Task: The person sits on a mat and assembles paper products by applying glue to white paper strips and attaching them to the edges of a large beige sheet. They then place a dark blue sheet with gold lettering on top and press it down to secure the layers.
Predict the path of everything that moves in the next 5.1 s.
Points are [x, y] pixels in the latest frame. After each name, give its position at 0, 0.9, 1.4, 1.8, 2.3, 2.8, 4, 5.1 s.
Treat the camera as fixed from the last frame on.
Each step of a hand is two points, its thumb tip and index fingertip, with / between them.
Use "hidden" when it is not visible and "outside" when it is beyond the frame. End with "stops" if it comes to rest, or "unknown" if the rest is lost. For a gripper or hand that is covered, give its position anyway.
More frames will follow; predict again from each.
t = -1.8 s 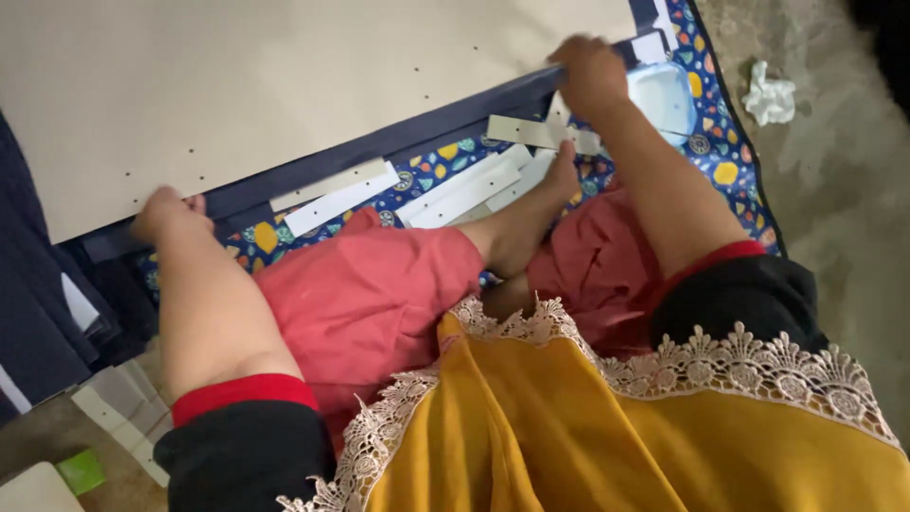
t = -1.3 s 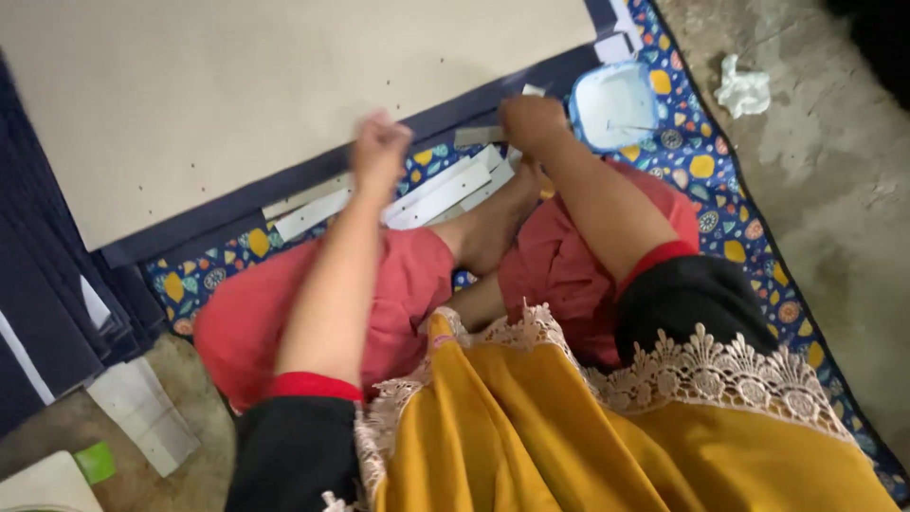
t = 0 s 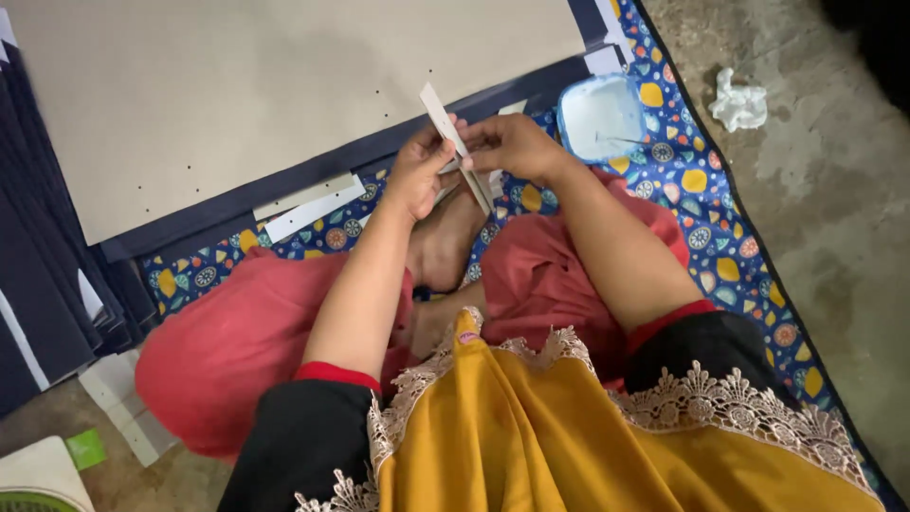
white and grey punched paper strip: [452, 142] [457, 133] [457, 138] [454, 136] [443, 145] [427, 157] [441, 138] [448, 154]
white and grey punched paper strip: [461, 154] [463, 140] [463, 135] [462, 131] [468, 119] [514, 140] [503, 148] [503, 148]
thin glue applicator stick: [619, 139] [619, 139] [619, 139] [619, 139] [619, 139] [619, 139] [615, 136] [573, 95]
left hand: [455, 138]/[452, 112] [458, 129]/[453, 116] [459, 139]/[457, 122] [459, 139]/[453, 120] [446, 136]/[439, 115] [424, 141]/[422, 135] [416, 166]/[413, 142] [410, 175]/[412, 158]
right hand: [456, 164]/[454, 135] [463, 156]/[462, 118] [467, 161]/[463, 117] [464, 164]/[463, 117] [473, 155]/[475, 110] [510, 157]/[520, 119] [625, 122]/[646, 120] [602, 76]/[601, 78]

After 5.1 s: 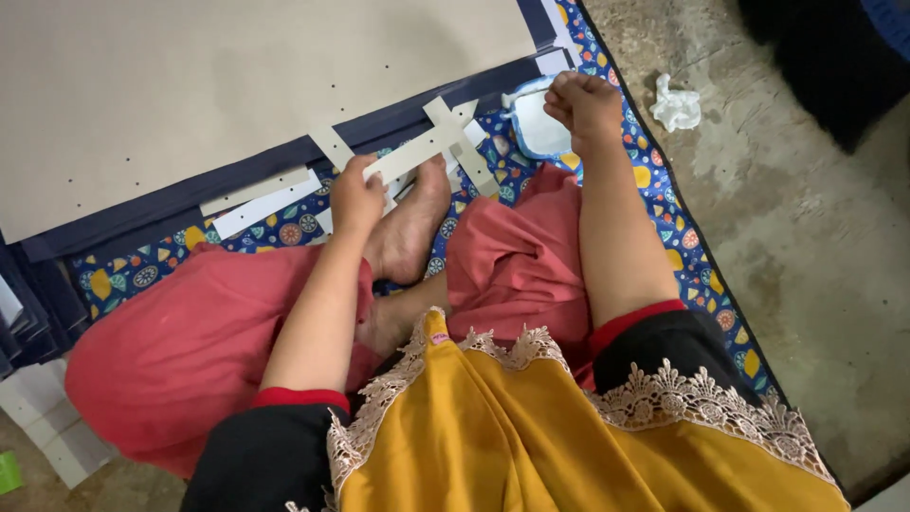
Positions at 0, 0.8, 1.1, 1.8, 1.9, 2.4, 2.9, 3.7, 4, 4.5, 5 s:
white and grey punched paper strip: [414, 154] [410, 122] [415, 130] [433, 110] [434, 107] [427, 91] [427, 95] [366, 91] stops
grey punched paper strip: [341, 156] [341, 156] [341, 156] [341, 156] [341, 156] [341, 156] [341, 156] [341, 156] [341, 156] [362, 161] [359, 172]
thin glue applicator stick: [530, 94] [544, 101] [545, 107] [464, 85] [470, 77] [434, 102] [427, 104] [449, 67] [441, 79] [433, 107] [462, 83]
left hand: [375, 173]/[378, 157] [382, 151]/[382, 136] [384, 158]/[387, 142] [400, 141]/[402, 119] [402, 139]/[404, 119] [390, 135]/[393, 110] [390, 134]/[392, 114] [331, 135]/[308, 129] [349, 155]/[314, 152] [343, 168]/[293, 144] [429, 143]/[435, 126]
right hand: [558, 79]/[556, 82] [572, 85]/[567, 89] [569, 89]/[562, 91] [504, 73]/[506, 73] [508, 73]/[511, 71] [477, 98]/[481, 96] [475, 97]/[481, 94] [499, 62]/[504, 62] [484, 71]/[488, 68] [475, 88]/[478, 88] [502, 71]/[504, 73]

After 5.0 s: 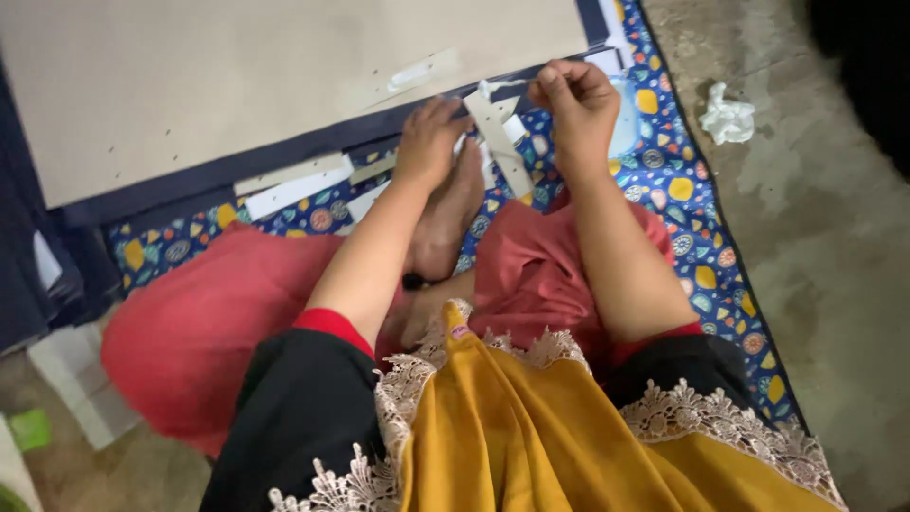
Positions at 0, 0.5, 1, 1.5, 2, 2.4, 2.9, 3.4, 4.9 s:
white and grey punched paper strip: [498, 144] [505, 140] [472, 77] [463, 103] [451, 105] [464, 111] [517, 73] [533, 84] [519, 73]
thin glue applicator stick: [508, 84] [522, 46] [489, 87] [493, 99] [482, 113] [516, 104] [678, 29] hidden [628, 29]
left hand: [459, 136]/[468, 119] [457, 131]/[467, 124] [446, 118]/[449, 86] [438, 150]/[440, 109] [428, 156]/[426, 118] [437, 156]/[420, 95] [499, 122]/[562, 102] [506, 129]/[565, 125] [497, 124]/[487, 45]
right hand: [547, 69]/[549, 72] [563, 37]/[563, 38] [530, 71]/[533, 69] [528, 109]/[530, 119] [515, 128]/[517, 137] [570, 115]/[569, 126] [719, 63]/[709, 66] [708, 50]/[706, 44] [671, 39]/[667, 50]

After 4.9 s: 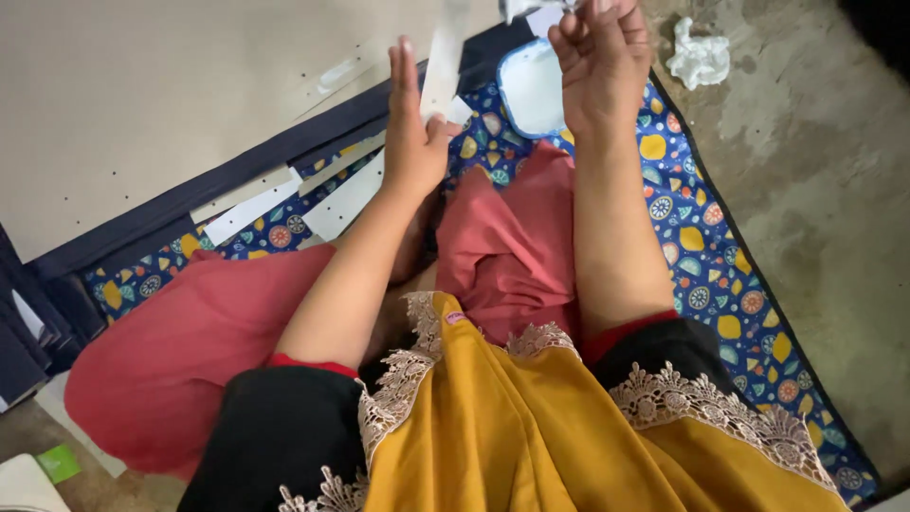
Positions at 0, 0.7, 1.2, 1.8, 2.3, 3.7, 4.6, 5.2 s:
white and grey punched paper strip: [442, 71] [550, 258] [555, 272] [559, 268] [553, 267] [550, 263] [541, 250] [536, 252]
thin glue applicator stick: [547, 4] [588, 255] [592, 261] [552, 277] [584, 266] [575, 260] [543, 258] [584, 245]
left hand: [438, 125]/[400, 48] [513, 273]/[496, 175] [509, 281]/[504, 192] [512, 277]/[507, 184] [507, 276]/[501, 178] [501, 274]/[502, 177] [495, 264]/[505, 181] [492, 265]/[496, 179]
right hand: [596, 7]/[595, 20] [642, 243]/[651, 251] [626, 262]/[629, 276] [591, 280]/[595, 292] [630, 273]/[622, 286] [606, 274]/[597, 286] [574, 286]/[557, 288] [623, 257]/[621, 267]

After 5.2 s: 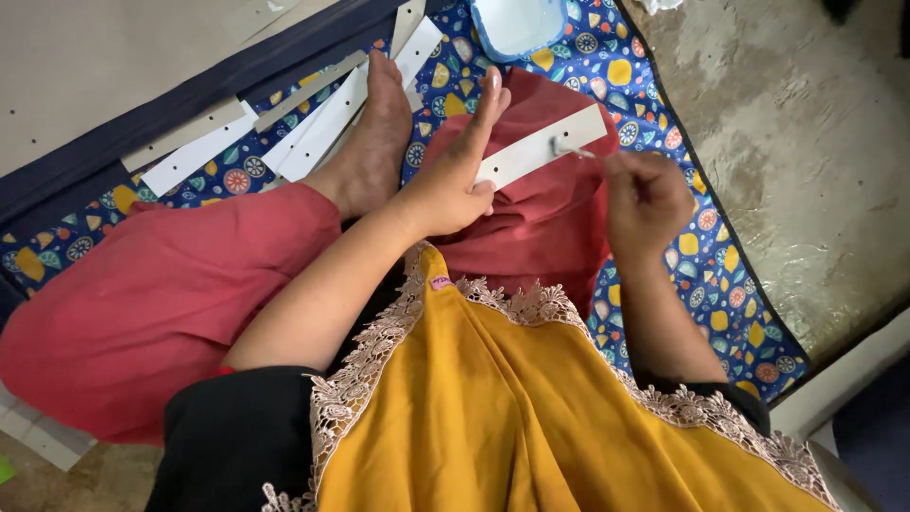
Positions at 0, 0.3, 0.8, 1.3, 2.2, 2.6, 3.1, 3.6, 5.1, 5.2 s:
white and grey punched paper strip: [267, 11] [267, 11] [267, 11] [267, 11] [579, 142] [578, 147] [574, 147] [566, 141] [545, 145] [546, 145]
white and grey punched paper strip: [542, 148] [513, 127] [191, 50] [183, 43] stops
thin glue applicator stick: [577, 151] [571, 142] outside outside [595, 157] [572, 159] [603, 141] [575, 156] [582, 133] [593, 132]
left hand: [483, 184]/[493, 78] [469, 170]/[448, 58] [227, 83]/[119, 43] [280, 62]/outside [512, 184]/[515, 93] [510, 183]/[517, 96] [505, 181]/[517, 100] [501, 176]/[494, 81] [483, 177]/[469, 86] [483, 177]/[471, 87]
right hand: [615, 158]/[615, 167] [621, 149]/[618, 163] outside outside [646, 152]/[651, 157] [608, 160]/[617, 162] [632, 149]/[636, 152] [610, 163]/[621, 167] [615, 139]/[614, 144] [626, 137]/[629, 139]

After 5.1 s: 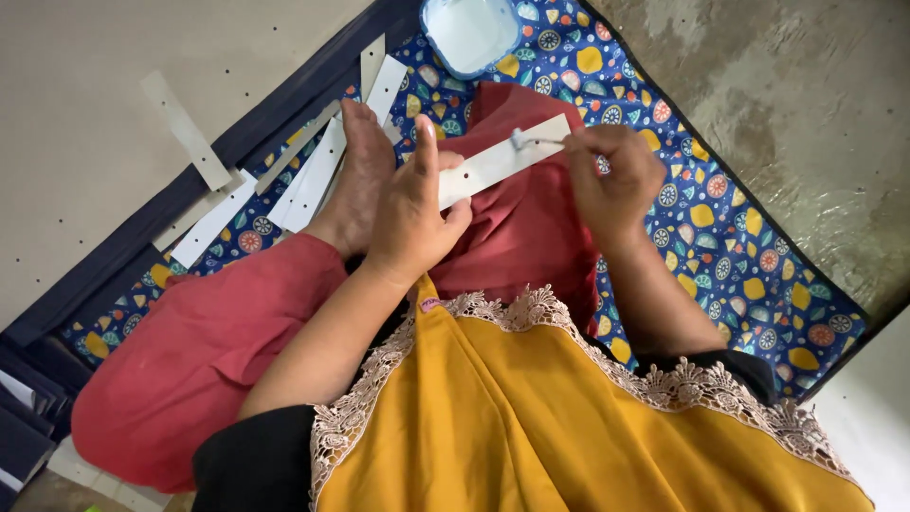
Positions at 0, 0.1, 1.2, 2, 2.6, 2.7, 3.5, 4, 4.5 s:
white and grey punched paper strip: [503, 161] [504, 161] [336, 75] [111, 48] [302, 63] [302, 80] [255, 55] [249, 42] [259, 51]
thin glue applicator stick: [540, 141] [552, 137] [520, 22] hidden hidden hidden hidden [496, 45] [496, 45]
large beige sheet: [131, 111] [131, 111] [131, 111] [131, 111] [131, 111] [131, 111] [131, 111] [131, 111] [140, 145]
left hand: [463, 197]/[420, 123] [463, 197]/[422, 123] [328, 134]/[222, 100] [227, 121]/[204, 71] [265, 115]/[253, 80] [268, 113]/[262, 85] [213, 73]/[213, 61] [236, 61]/[215, 50] [253, 81]/[231, 71]
right hand: [578, 138]/[576, 144] [589, 133]/[590, 135] [534, 17]/[536, 3] [271, 115]/[256, 55] [325, 26]/outside [344, 35]/[293, 5] [296, 11]/outside [363, 84]/[325, 50] [355, 85]/[338, 76]

